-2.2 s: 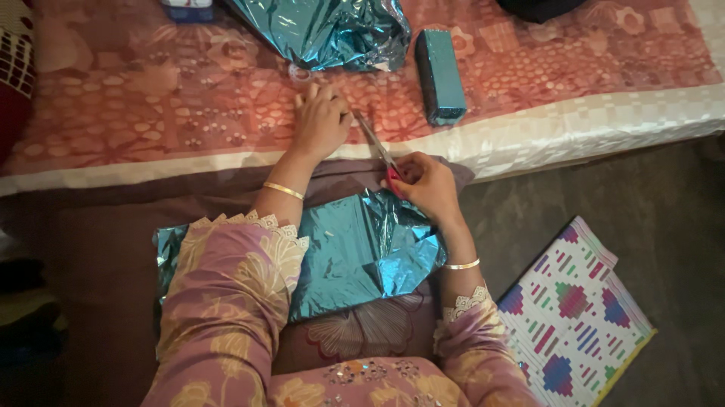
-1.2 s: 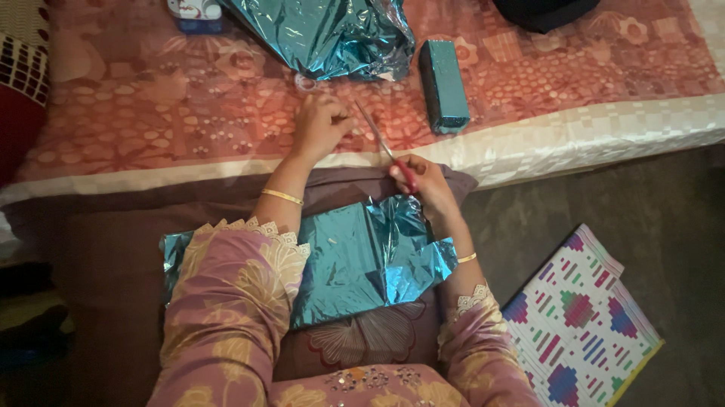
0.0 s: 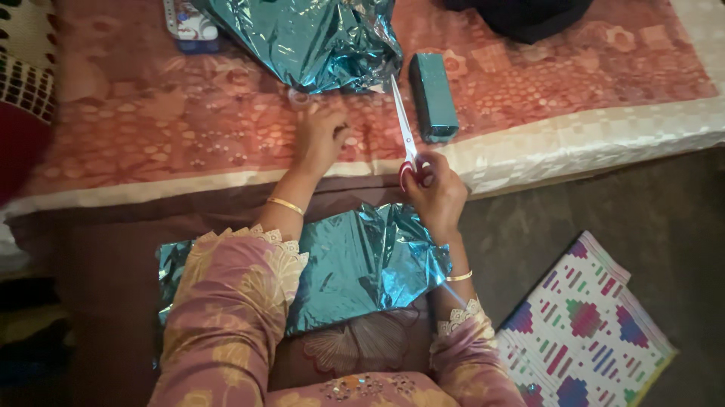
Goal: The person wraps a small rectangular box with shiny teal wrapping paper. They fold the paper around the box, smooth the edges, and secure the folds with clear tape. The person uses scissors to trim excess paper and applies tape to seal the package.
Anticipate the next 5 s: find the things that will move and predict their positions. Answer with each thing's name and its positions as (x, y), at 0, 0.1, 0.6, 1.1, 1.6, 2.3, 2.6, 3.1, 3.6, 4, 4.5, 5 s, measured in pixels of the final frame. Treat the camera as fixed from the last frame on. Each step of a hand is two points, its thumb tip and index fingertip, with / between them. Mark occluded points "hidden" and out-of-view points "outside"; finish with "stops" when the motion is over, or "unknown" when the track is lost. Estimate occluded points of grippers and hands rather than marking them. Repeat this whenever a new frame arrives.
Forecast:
red-handled scissors: (408, 141) (409, 144) (397, 150) (393, 166) (376, 198) (386, 122) (338, 145) (329, 174) stops
flat box in teal wrapping paper: (326, 269) (326, 269) (326, 269) (326, 269) (326, 269) (326, 269) (326, 269) (326, 269) (326, 269) (320, 239) (321, 237) (326, 234)
small clear tape roll: (299, 96) (299, 96) (309, 109) (321, 126) (310, 135) (290, 154) stops
piece of clear tape: hidden hidden hidden hidden hidden (268, 148) (263, 233) (276, 261) (238, 279) (227, 276) (225, 289) (226, 289)
left hand: (349, 131)/(344, 128) (349, 128)/(346, 124) (329, 105)/(306, 65) (325, 70)/(347, 116) (338, 147)/(333, 146) (254, 150)/(270, 159) (256, 248)/(254, 243) (271, 270)/(259, 267) (192, 279)/(180, 295) (216, 295)/(199, 310) stops
right hand: (405, 170)/(422, 155) (404, 173)/(422, 158) (397, 178)/(413, 160) (405, 186)/(421, 168) (408, 203)/(412, 187) (394, 139)/(412, 133) (356, 148)/(356, 138) (278, 254)/(281, 250) (243, 277)/(242, 271) (231, 275)/(232, 272) (234, 291)/(233, 281) (233, 288)/(234, 279)

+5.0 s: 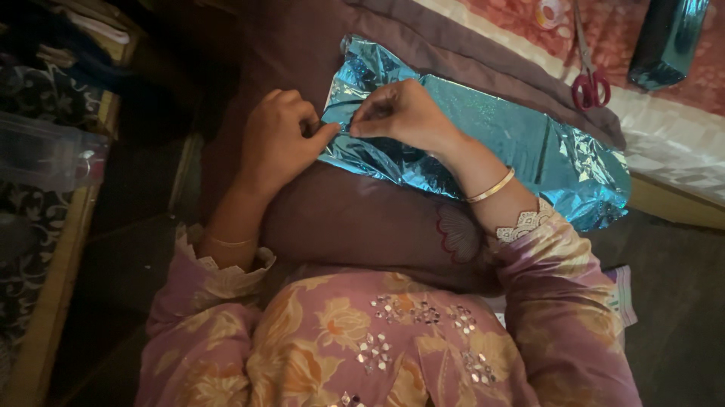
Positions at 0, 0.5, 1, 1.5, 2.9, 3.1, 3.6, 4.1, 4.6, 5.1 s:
flat box in teal wrapping paper: (481, 137) (480, 137) (475, 137) (470, 140) (521, 99) (514, 113) (469, 128) (465, 134) stops
left hand: (336, 130)/(311, 134) (334, 131)/(311, 135) (331, 127)/(310, 129) (323, 102)/(298, 96) (497, 139)/(500, 80) (501, 127)/(506, 67) (419, 109)/(426, 103) (440, 146)/(433, 131) stops
right hand: (354, 132)/(356, 125) (350, 129)/(385, 82) (345, 134)/(372, 89) (531, 145)/(558, 136) (597, 92)/(575, 64) (603, 91)/(585, 62) (508, 113)/(506, 114) (468, 147)/(477, 142) (475, 183)/(475, 184) (528, 116)/(519, 124)

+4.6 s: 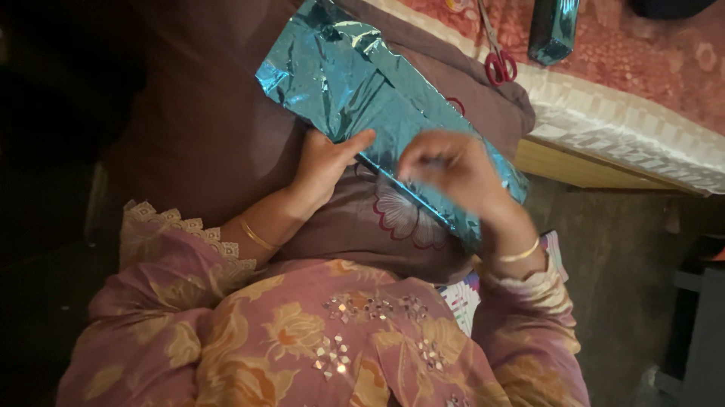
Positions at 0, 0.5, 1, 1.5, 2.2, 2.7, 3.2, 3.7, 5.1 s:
flat box in teal wrapping paper: (394, 122) (396, 126) (402, 134) (398, 138) (395, 132) (396, 134) (398, 136) (401, 136) (399, 152)
left hand: (368, 135)/(364, 122) (370, 139)/(363, 120) (370, 142)/(360, 119) (369, 142)/(361, 126) (369, 140)/(361, 120) (367, 139)/(361, 115) (364, 140)/(360, 119) (364, 139)/(360, 118) (299, 34)/(278, 20)
right hand: (407, 173)/(407, 173) (453, 108)/(446, 115) (465, 139)/(464, 139) (463, 148)/(470, 148) (471, 142)/(495, 129) (450, 157)/(480, 136) (456, 157)/(458, 136) (436, 205)/(445, 158) (388, 81)/(390, 74)

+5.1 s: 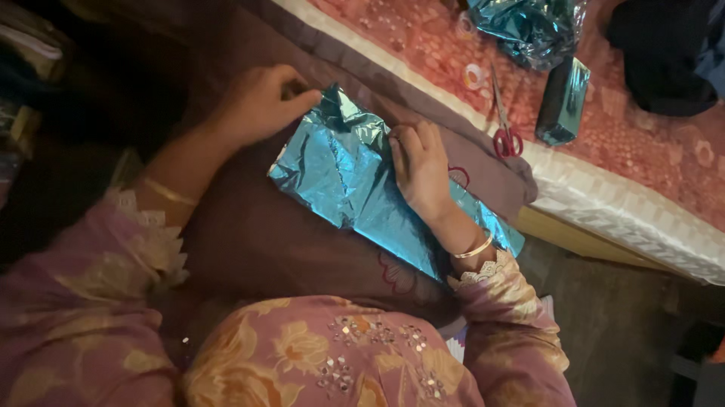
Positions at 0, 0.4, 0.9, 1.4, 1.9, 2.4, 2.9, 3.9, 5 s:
flat box in teal wrapping paper: (397, 201) (394, 199) (395, 201) (393, 195) (389, 195) (385, 193) (384, 195) (401, 205) (417, 207)
left hand: (321, 95)/(304, 82) (335, 95)/(337, 87) (328, 67)/(329, 54) (352, 196)/(344, 138) (350, 192)/(333, 132) (326, 133)/(306, 83) (315, 120)/(315, 130) (305, 207)/(328, 133) (327, 154)/(323, 143)
right hand: (392, 140)/(394, 134) (392, 141)/(389, 138) (381, 163)/(371, 153) (393, 129)/(386, 121) (368, 130)/(373, 121) (369, 129)/(373, 122) (377, 141)/(369, 135) (369, 169)/(358, 148) (366, 172)/(350, 152)

